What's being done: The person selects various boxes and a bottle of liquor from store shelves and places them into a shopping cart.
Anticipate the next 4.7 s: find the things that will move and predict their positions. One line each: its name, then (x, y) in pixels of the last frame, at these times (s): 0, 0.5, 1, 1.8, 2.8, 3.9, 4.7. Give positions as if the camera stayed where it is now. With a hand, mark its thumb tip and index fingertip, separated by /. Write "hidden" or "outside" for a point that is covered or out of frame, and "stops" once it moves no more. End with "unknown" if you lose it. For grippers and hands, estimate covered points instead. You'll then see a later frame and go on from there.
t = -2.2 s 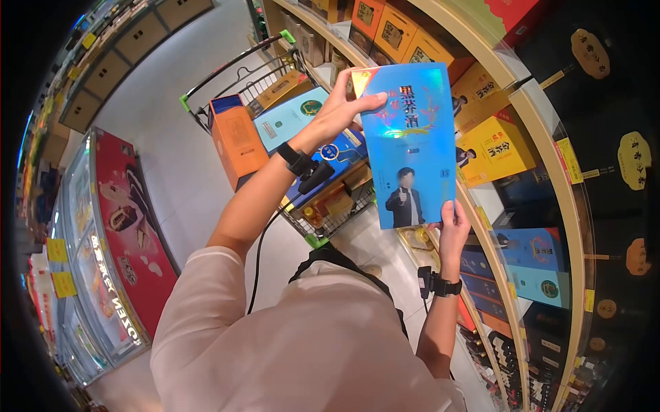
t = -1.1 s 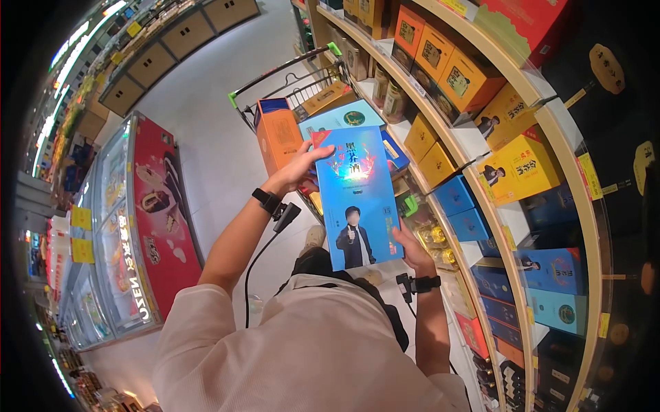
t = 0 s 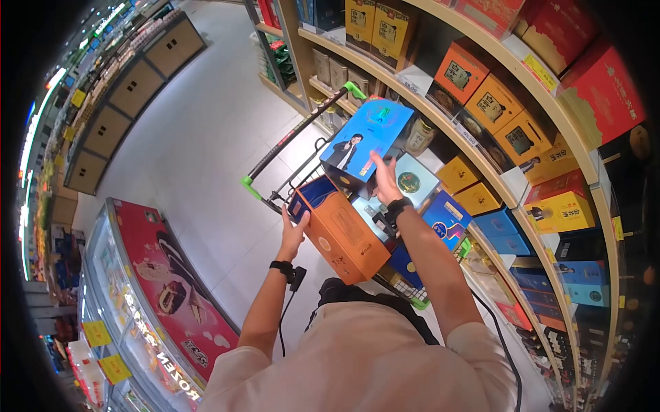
left hand: (308, 212)/(285, 204) (307, 216)/(285, 209) (309, 218)/(292, 213) (300, 236)/(311, 242) (313, 240)/(319, 238) (422, 226)/(425, 217) (468, 224)/(466, 226)
right hand: (372, 154)/(392, 161) (388, 197)/(394, 192) (369, 271)/(373, 239) (363, 270)/(362, 242) (348, 258)/(356, 224) (471, 282)/(471, 279) (501, 260)/(501, 257)

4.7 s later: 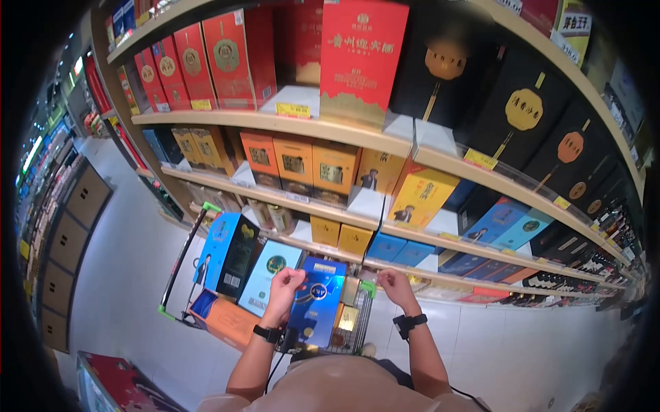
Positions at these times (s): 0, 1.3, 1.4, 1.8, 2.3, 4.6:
dark red and gold Taiwan sorghum wine box: hidden outside outside outside outside (439, 211)
left hand: (302, 273)/(302, 276) (378, 10)/outside (375, 10)/outside (372, 10)/outside (370, 10)/outside (314, 146)/(371, 131)
right hand: (380, 279)/(379, 277) outside outside unknown

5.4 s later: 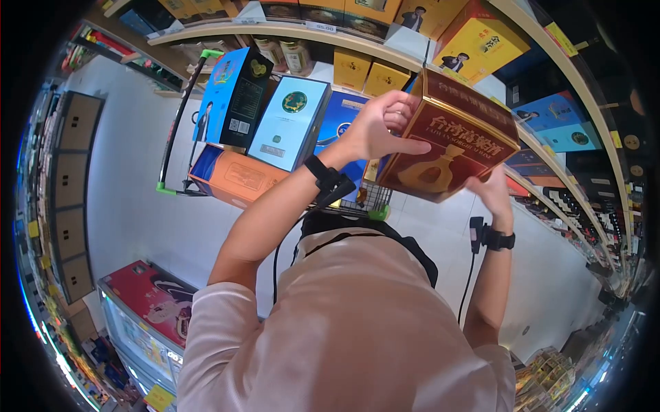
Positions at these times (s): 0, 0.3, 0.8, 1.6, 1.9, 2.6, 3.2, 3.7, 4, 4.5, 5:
dark red and gold Taiwan sorghum wine box: (450, 142) (428, 143) (316, 119) (280, 118) stops
left hand: (428, 150)/(424, 110) (407, 121)/(402, 105) (255, 147)/(255, 144) (252, 155)/(247, 147) (263, 157)/(258, 144) (270, 152)/(264, 147) (299, 18)/outside unknown
right hand: (462, 178)/(475, 145) (440, 162)/(449, 144) (321, 118)/(325, 115) (291, 133)/(308, 110) (295, 139)/(306, 112) (371, 134)/(371, 130) (459, 34)/(454, 29) unknown

